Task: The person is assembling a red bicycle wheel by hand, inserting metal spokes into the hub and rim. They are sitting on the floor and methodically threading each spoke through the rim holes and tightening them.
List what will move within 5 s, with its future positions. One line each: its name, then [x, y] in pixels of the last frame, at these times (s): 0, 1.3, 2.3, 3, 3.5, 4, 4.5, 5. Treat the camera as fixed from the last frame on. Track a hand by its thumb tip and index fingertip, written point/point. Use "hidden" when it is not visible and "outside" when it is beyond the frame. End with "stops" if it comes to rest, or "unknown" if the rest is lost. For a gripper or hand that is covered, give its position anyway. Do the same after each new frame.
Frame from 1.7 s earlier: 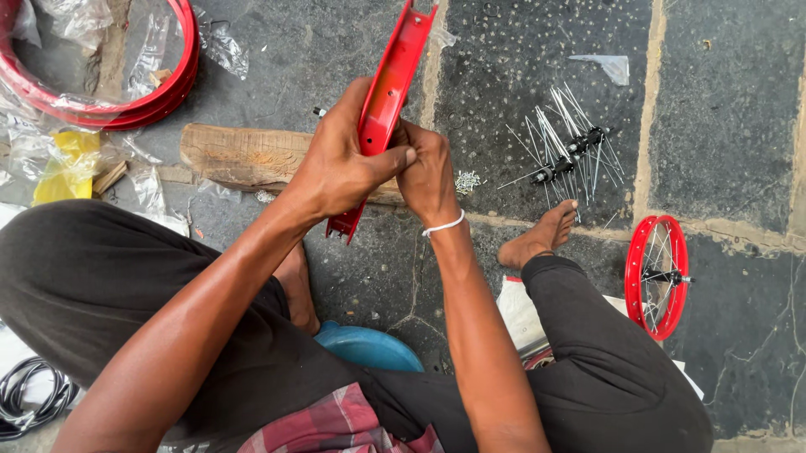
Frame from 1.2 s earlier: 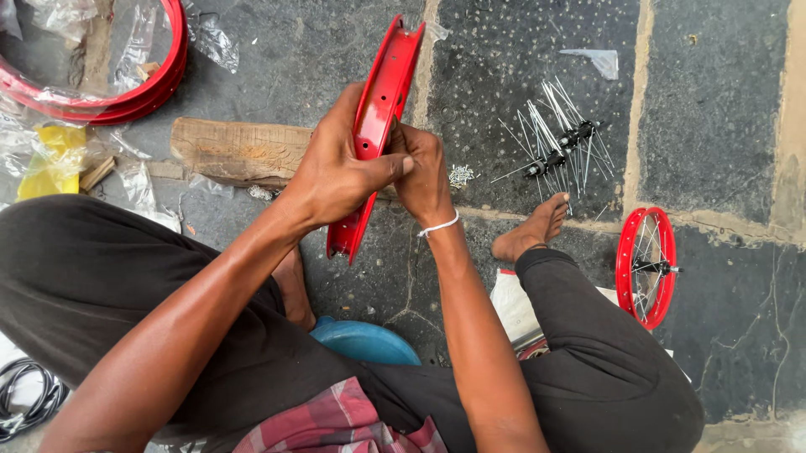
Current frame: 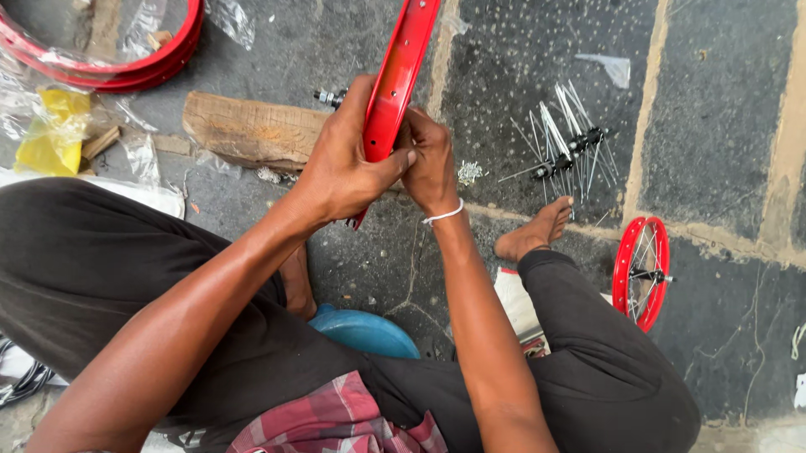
red wheel rim with black hub, partly laced: [393, 98] [411, 86] [375, 131] [384, 135] [359, 145] [352, 147] [357, 144] [352, 139]
left hand: [408, 156]/[392, 98] [418, 166]/[403, 105] [400, 174]/[408, 109] [400, 167]/[392, 119] [387, 174]/[384, 130] [388, 175]/[386, 130] [388, 170]/[388, 131] [393, 166]/[387, 122]
right hand: [391, 117]/[387, 124] [486, 188]/[489, 175] [469, 86]/[468, 75] [427, 109]/[420, 104] [400, 131]/[398, 84] [394, 125]/[392, 88] [402, 115]/[415, 114] [394, 116]/[405, 112]

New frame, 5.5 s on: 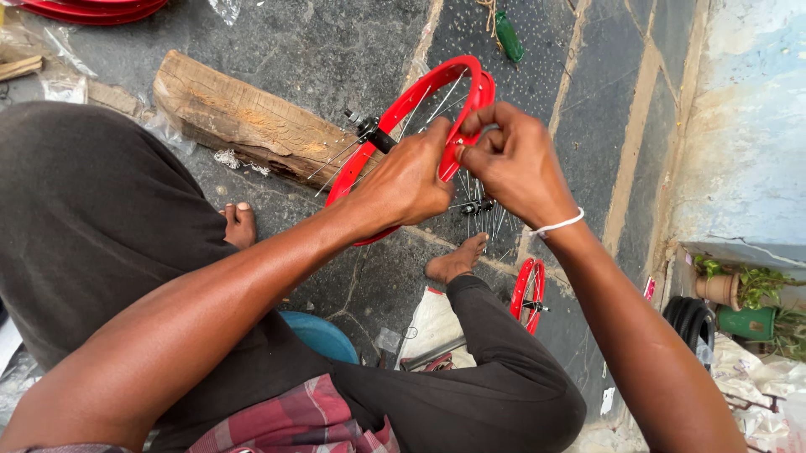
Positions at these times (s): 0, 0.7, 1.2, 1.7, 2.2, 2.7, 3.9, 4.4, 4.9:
red wheel rim with black hub, partly laced: [408, 151] [415, 150] [416, 145] [414, 147] [429, 149] [421, 167] [430, 160] [425, 163] [425, 168]
left hand: [443, 184]/[442, 147] [445, 195]/[451, 149] [448, 198]/[452, 149] [445, 197]/[450, 144] [441, 211]/[440, 165] [441, 210]/[440, 160] [427, 203]/[427, 164] [421, 190]/[422, 156] [426, 214]/[437, 173]
right hand: [465, 149]/[469, 145] [477, 149]/[483, 141] [479, 145]/[487, 141] [475, 146]/[485, 144] [497, 113]/[501, 117] [417, 182]/[415, 174] [411, 179]/[414, 167] [401, 172]/[408, 166] [388, 178]/[395, 178]

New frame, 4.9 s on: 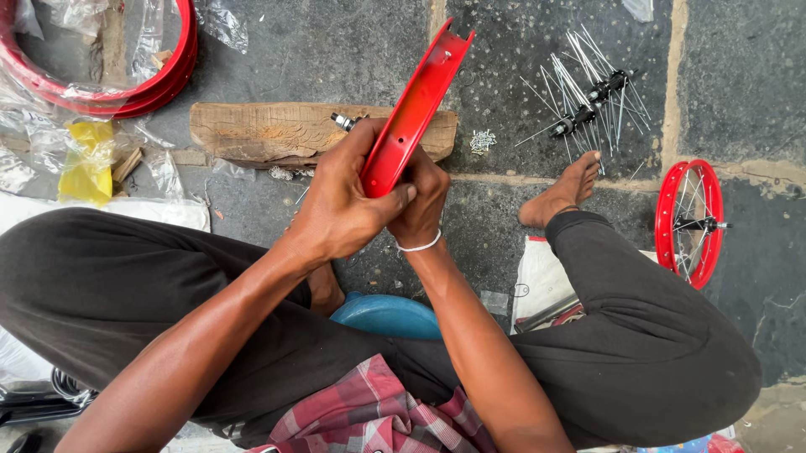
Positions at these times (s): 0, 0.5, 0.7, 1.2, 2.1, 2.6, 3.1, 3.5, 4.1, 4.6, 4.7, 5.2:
red wheel rim with black hub, partly laced: [401, 132] [395, 126] [390, 124] [391, 115] [396, 111] [397, 114] [397, 121] [396, 129] [386, 163] [351, 165] [362, 160] [345, 124]
left hand: [407, 192]/[403, 137] [408, 165]/[397, 120] [379, 125]/[396, 116] [398, 134]/[409, 121] [405, 125]/[419, 120] [406, 124]/[420, 119] [331, 101]/[328, 81] [369, 167]/[339, 167] [356, 164]/[343, 162] [314, 87]/[352, 99] [332, 52]/[353, 66] [340, 112]/[346, 101]
right hand: [372, 161]/[388, 154] [425, 154]/[422, 130] [400, 186]/[414, 145] [388, 162]/[421, 122] [393, 159]/[426, 120] [396, 157]/[429, 120] [404, 153]/[425, 122] [396, 169]/[424, 132] [386, 169]/[392, 177] [361, 179]/[375, 180] [355, 178]/[370, 180] [508, 45]/[474, 75]

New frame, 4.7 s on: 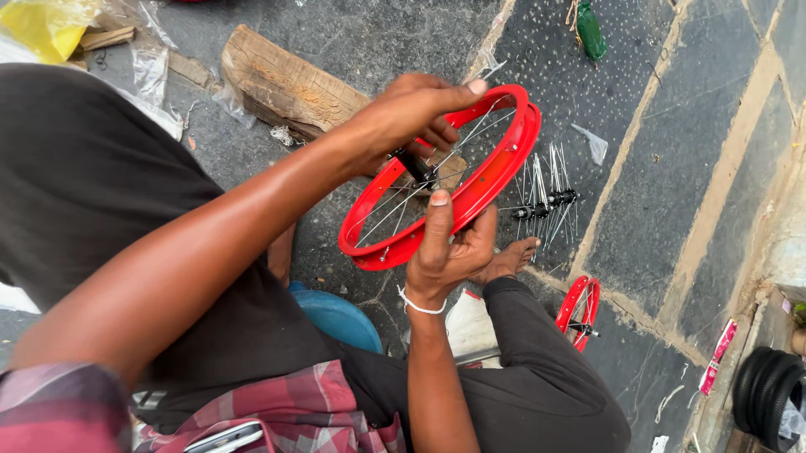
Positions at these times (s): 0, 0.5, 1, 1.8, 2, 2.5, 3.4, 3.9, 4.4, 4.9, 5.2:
red wheel rim with black hub, partly laced: [440, 179] [460, 147] [487, 131] [476, 141] [463, 147] [428, 157] [415, 153] [412, 156] [415, 152] [412, 132] [412, 137]
small silver spoke nipple: hidden hidden hidden [562, 138] [513, 163] [472, 171] [461, 173] [460, 178] [461, 170] [416, 220] [393, 247]
left hand: [472, 87]/[452, 98] [468, 138]/[467, 129] [483, 139]/[468, 142] [480, 206]/[480, 159] [475, 205]/[484, 155] [455, 207]/[464, 165] [452, 203]/[459, 173] [455, 206]/[463, 172] [456, 203]/[464, 166] [462, 153]/[441, 102] [474, 126]/[445, 56]
right hand: [443, 194]/[446, 199] [563, 150]/[524, 156] [460, 207]/[466, 205] [562, 151]/[558, 145] [523, 163]/[529, 148] [487, 172]/[489, 142] [467, 171]/[475, 167] [464, 175]/[472, 171] [467, 167]/[475, 165] [437, 215]/[443, 207] [391, 251]/[403, 250]

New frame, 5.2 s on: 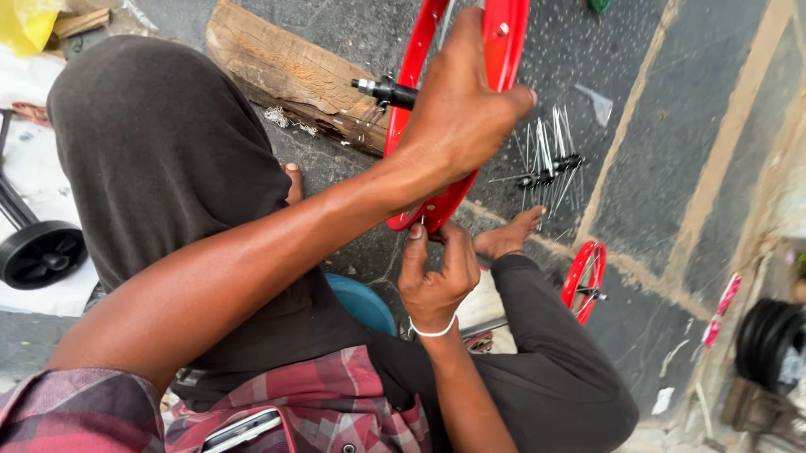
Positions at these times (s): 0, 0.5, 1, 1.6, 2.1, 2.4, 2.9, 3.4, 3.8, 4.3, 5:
red wheel rim with black hub, partly laced: [451, 101] [461, 117] [463, 135] [475, 152] [569, 165] [484, 174] [536, 163] [515, 157] [516, 157] [536, 124] [528, 133]
small silver spoke nipple: [422, 221] hidden hidden hidden hidden hidden [400, 259] [408, 260] hidden hidden hidden
left hand: [525, 89]/[496, 8] [542, 82]/[516, 87] [557, 105]/[534, 110] [571, 208]/[592, 128] [508, 245]/[559, 164] [509, 245]/[558, 172] [535, 216]/[565, 140] [536, 204]/[549, 109] [522, 197]/[549, 137] [519, 94]/[519, 65] [475, 93]/[465, 62]
right hand: [421, 225]/[432, 225] [402, 237]/[426, 225] [406, 243]/[419, 234] [447, 217]/[446, 208] [492, 180]/[505, 167] [493, 171]/[501, 166] [399, 273]/[416, 259] [425, 257]/[429, 249] [551, 152]/[560, 151] [537, 129]/[536, 116] [505, 119]/[488, 115]

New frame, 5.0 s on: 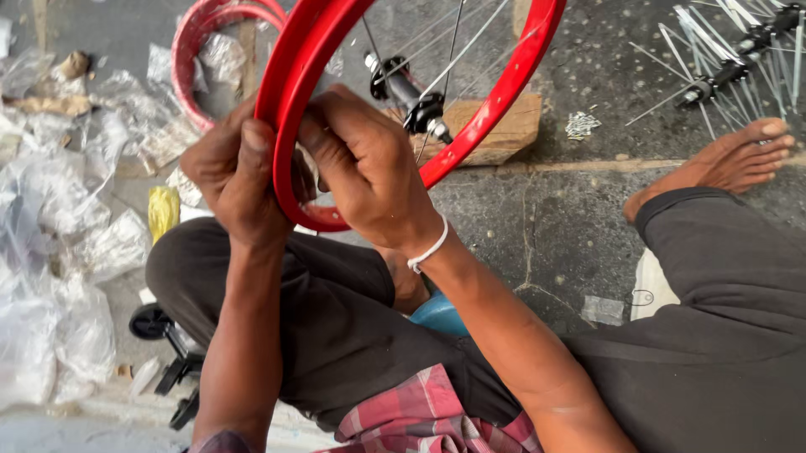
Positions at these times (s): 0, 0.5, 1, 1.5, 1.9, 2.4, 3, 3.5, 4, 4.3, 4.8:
red wheel rim with black hub, partly laced: [413, 86] [418, 80] [403, 61] [384, 90] [376, 101] [419, 33] [346, 110] [358, 126] [373, 125] [376, 114] [371, 108]
small silver spoke nipple: hidden hidden [596, 36] [572, 48] hidden hidden hidden hidden hidden hidden hidden
left hand: [251, 127]/[275, 90] [258, 133]/[284, 88] [407, 58]/outside [367, 106]/[399, 74] [399, 93]/[413, 54] outside [351, 72]/[324, 15] [357, 107]/[325, 50] [348, 130]/[306, 16] [349, 123]/[314, 95] [342, 82]/[349, 91]
right hand: [304, 121]/[302, 127] [314, 111]/[290, 102] [622, 31]/[652, 7] [596, 57]/[606, 44] [508, 101]/[508, 96] [425, 183]/[424, 169] [439, 162]/[440, 155] [419, 158]/[426, 159] [500, 71]/[523, 61] [476, 42]/[482, 31] [399, 122]/[398, 104]

